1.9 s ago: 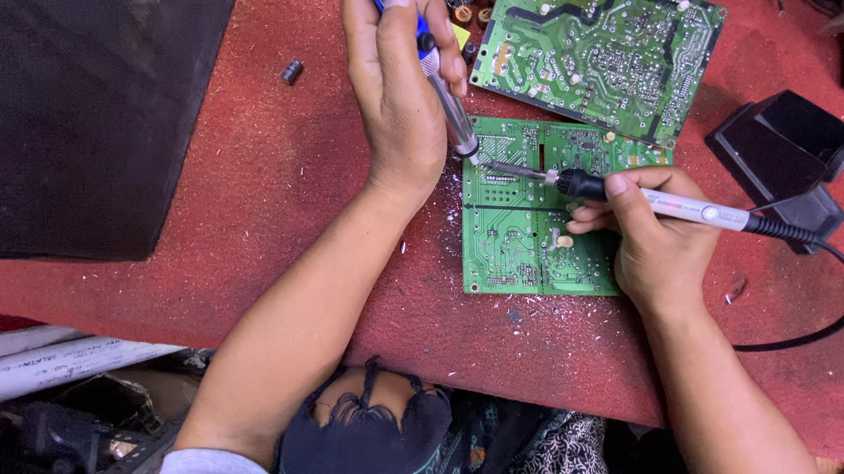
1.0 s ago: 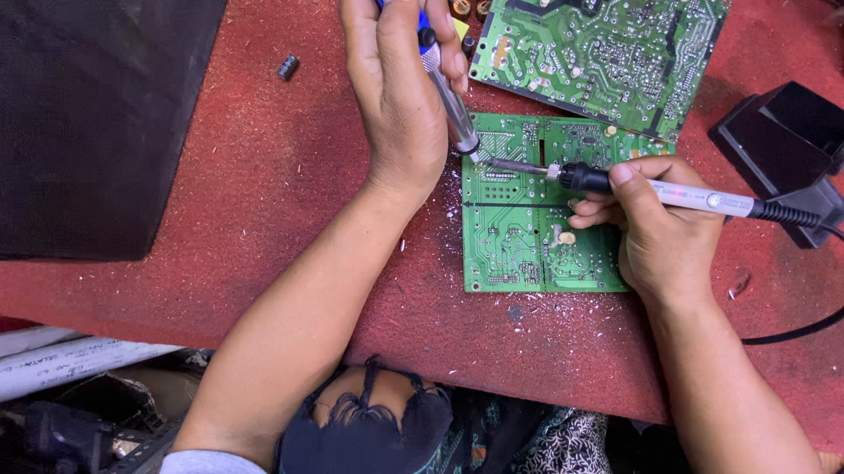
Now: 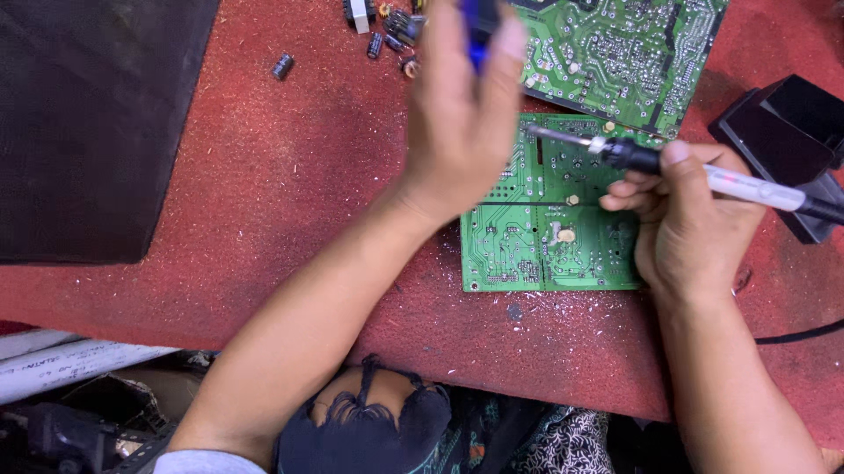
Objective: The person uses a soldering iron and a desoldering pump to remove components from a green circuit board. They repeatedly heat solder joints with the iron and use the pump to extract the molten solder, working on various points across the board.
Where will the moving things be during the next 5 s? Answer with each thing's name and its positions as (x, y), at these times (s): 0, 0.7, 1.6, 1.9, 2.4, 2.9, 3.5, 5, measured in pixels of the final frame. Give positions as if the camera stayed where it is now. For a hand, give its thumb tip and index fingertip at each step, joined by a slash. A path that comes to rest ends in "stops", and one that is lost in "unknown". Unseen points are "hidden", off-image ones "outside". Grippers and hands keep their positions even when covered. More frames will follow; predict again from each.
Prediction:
soldering iron with white and black handle: (699, 175) (645, 194) (577, 292) (572, 293) (572, 288) (570, 288) (572, 284) (610, 263)
blue and silver desoldering pump: (477, 33) (383, 24) (411, 48) (412, 49) (415, 48) (421, 54) (437, 59) (356, 21)
left hand: (511, 36)/(510, 20) outside/(419, 22) outside outside outside/(389, 1) outside/(399, 8) (412, 4)/(422, 22) outside/(381, 17)
right hand: (671, 144)/(670, 158) (609, 174)/(614, 177) (541, 277)/(549, 255) (536, 267)/(546, 256) (536, 263)/(547, 252) (535, 263)/(547, 251) (536, 261)/(548, 249) (571, 241)/(580, 225)

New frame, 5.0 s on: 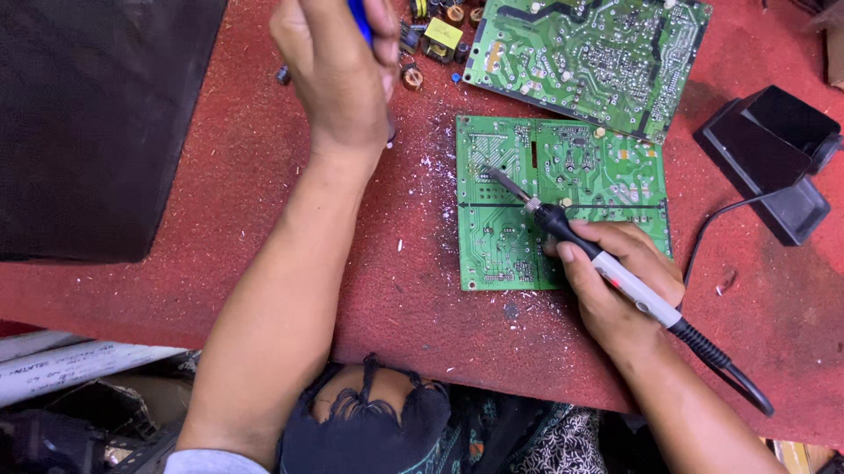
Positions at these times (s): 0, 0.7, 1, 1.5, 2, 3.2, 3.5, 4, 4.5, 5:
soldering iron with white and black handle: (604, 262) (592, 264) (589, 266) (589, 267) (615, 256) (633, 246) (633, 246) (631, 245) (628, 249) (623, 249)
blue and silver desoldering pump: (365, 29) (416, 53) (424, 57) (431, 62) (457, 63) (328, 55) (329, 53) (395, 56) (455, 33) (430, 27)
left hand: outside/(388, 26) outside/(387, 11) outside/(403, 12) (398, 2)/(412, 17) (436, 10)/(449, 24) outside/(299, 6) outside/(302, 8) outside/(414, 34) (433, 1)/(464, 81) (431, 19)/outside
right hand: (566, 242)/(574, 226) (555, 245)/(566, 228) (552, 249)/(561, 230) (551, 247)/(561, 230) (577, 232)/(587, 219) (600, 224)/(607, 206) (598, 223)/(607, 205) (597, 225)/(606, 206) (592, 227)/(606, 208) (589, 225)/(601, 208)

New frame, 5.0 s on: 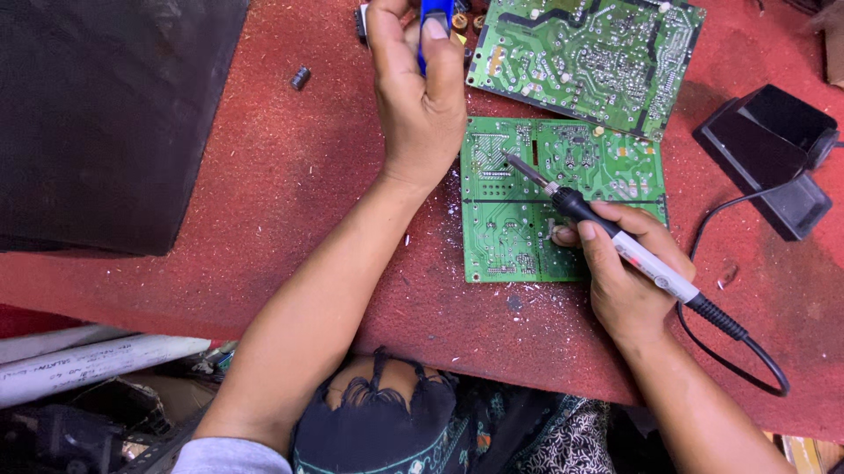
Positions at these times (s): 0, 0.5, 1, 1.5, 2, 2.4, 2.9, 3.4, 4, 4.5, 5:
soldering iron with white and black handle: (621, 241) (617, 252) (592, 251) (587, 251) (584, 252) (587, 250) (597, 239) (611, 223) stops
blue and silver desoldering pump: (433, 33) (411, 49) (433, 61) stops
left hand: (434, 25)/outside outside/(404, 5) (402, 2)/(431, 15) (409, 5)/(434, 17) (405, 4)/(434, 22) (404, 4)/(434, 20) (411, 2)/(439, 26) stops
right hand: (588, 219)/(599, 203) (582, 228)/(587, 215) (553, 240)/(564, 221) (549, 240)/(559, 218) (544, 243)/(555, 219) (545, 242)/(559, 216) (559, 230)/(568, 200) (577, 213)/(576, 188) (578, 213)/(576, 190) stops

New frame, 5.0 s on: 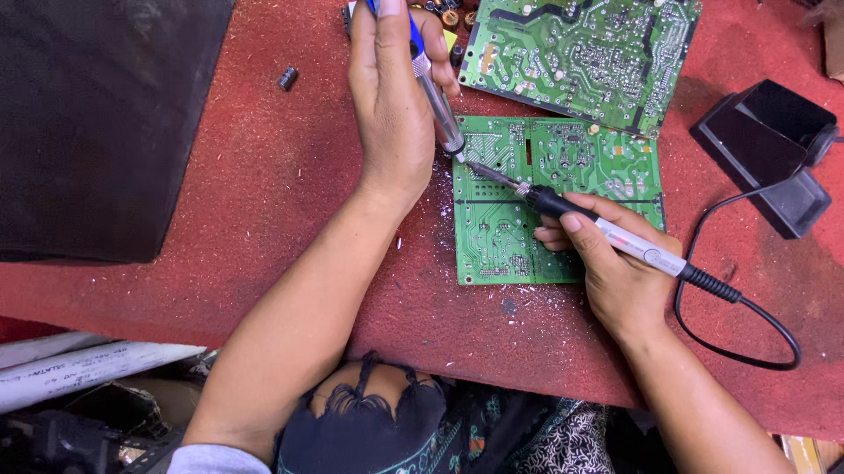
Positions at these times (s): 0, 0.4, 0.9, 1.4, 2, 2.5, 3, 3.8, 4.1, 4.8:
soldering iron with white and black handle: (604, 226) (604, 227) (622, 225) (642, 220) (618, 226) (607, 227) (603, 229) (593, 239) stops
blue and silver desoldering pump: (421, 65) (423, 65) (439, 59) (465, 32) (398, 47) (400, 65) (403, 67) (407, 70) stops
left hand: (388, 2)/(422, 27) (392, 3)/(422, 24) (429, 25)/(446, 18) (486, 48)/(489, 17) outside (362, 1)/(390, 20) outside/(393, 21) (369, 3)/(398, 28) (372, 4)/(401, 31) (374, 5)/(410, 35)
right hand: (568, 216)/(565, 193) (569, 215)/(565, 194) (588, 212)/(585, 191) (616, 205)/(612, 184) (583, 214)/(584, 193) (570, 219)/(572, 194) (565, 222)/(568, 195) (553, 229)/(564, 201) stops

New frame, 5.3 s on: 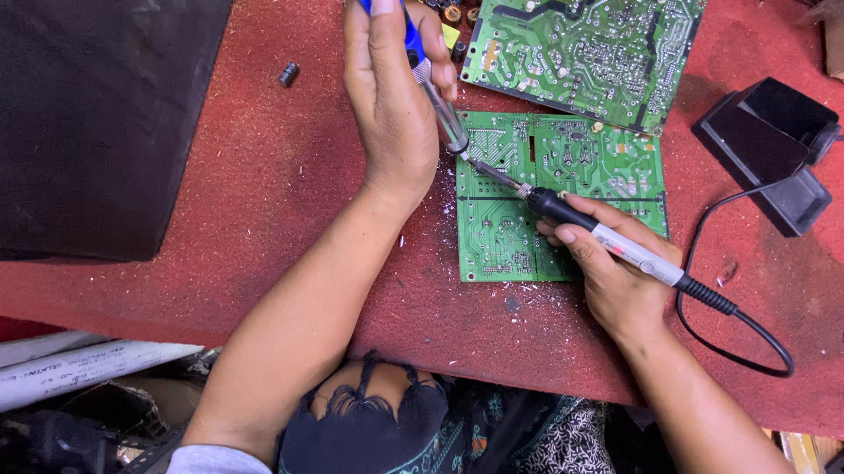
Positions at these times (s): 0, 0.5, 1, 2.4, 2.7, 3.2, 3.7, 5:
soldering iron with white and black handle: (601, 233) (657, 218) (625, 228) (605, 226) (604, 226) (625, 223) (639, 219) (635, 215)
blue and silver desoldering pump: (422, 71) (568, 62) (407, 43) (401, 65) (404, 65) (429, 74) (554, 58) (364, 70)
left hand: (383, 2)/(419, 30) (568, 109)/(574, 16) outside/(434, 25) outside/(381, 17) (366, 0)/(387, 18) (400, 12)/(421, 26) (559, 109)/(546, 20) outside/(324, 12)
right hand: (561, 228)/(568, 199) (632, 199)/(628, 175) (589, 217)/(587, 193) (568, 218)/(570, 191) (568, 219)/(569, 191) (590, 211)/(592, 187) (606, 205)/(605, 181) (601, 200)/(601, 177)

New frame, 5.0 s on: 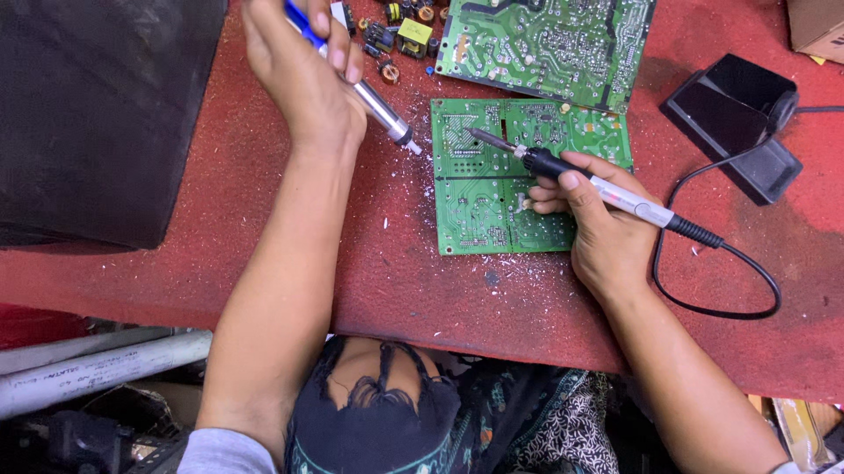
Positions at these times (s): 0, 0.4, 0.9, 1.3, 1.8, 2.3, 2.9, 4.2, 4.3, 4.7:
soldering iron with white and black handle: (599, 186) (607, 181) (611, 184) (609, 184) (572, 201) (565, 203) (567, 201) (566, 200) (567, 201) (595, 190)
blue and silver desoldering pump: (336, 62) (344, 31) (340, 41) (341, 61) (347, 60) (360, 56) (358, 55) (375, 60) (375, 59) (405, 56)
left hand: outside/(297, 12) outside outside/(367, 27) outside/(333, 28) (292, 10)/(324, 21) (309, 6)/(345, 8) (309, 5)/(345, 21) (328, 10)/(368, 14) (331, 11)/(370, 11) (387, 24)/(411, 14)
right hand: (566, 173)/(567, 153) (578, 169)/(577, 150) (583, 170)/(579, 150) (580, 172)/(578, 152) (537, 197)/(540, 171) (529, 200)/(533, 173) (533, 199)/(537, 171) (531, 198)/(535, 170) (532, 199)/(536, 171) (563, 180)/(564, 158)

